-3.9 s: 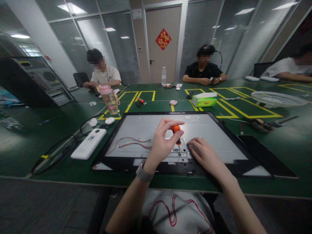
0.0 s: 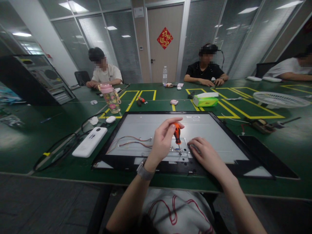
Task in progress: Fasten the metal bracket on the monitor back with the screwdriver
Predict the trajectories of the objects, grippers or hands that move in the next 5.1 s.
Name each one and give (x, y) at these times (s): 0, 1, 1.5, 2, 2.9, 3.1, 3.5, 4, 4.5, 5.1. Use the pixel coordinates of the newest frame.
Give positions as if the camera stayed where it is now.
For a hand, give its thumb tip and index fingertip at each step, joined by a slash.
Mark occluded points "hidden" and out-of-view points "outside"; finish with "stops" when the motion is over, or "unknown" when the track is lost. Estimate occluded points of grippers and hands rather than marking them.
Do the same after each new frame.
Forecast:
left hand: (176, 124)/(183, 120) (183, 129)/(186, 126) (177, 126)/(187, 123) (175, 124)/(183, 122) (179, 127)/(184, 121) (176, 125)/(184, 121) (179, 127)/(184, 122) (176, 125)/(183, 122) stops

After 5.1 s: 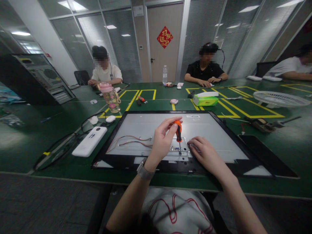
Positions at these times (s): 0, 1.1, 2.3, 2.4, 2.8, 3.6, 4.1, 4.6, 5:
left hand: (177, 124)/(182, 119) (173, 123)/(180, 118) (178, 124)/(181, 121) (178, 125)/(180, 120) (176, 124)/(179, 119) (171, 121)/(177, 114) (175, 124)/(182, 120) (179, 126)/(183, 121) (176, 124)/(179, 117)

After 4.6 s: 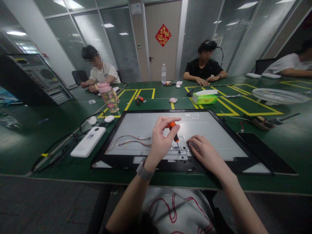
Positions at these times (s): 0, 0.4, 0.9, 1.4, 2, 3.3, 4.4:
left hand: (178, 125)/(181, 120) (174, 123)/(178, 116) (169, 122)/(180, 120) (176, 124)/(180, 120) (170, 122)/(179, 119) (176, 124)/(180, 121) (177, 124)/(181, 120)

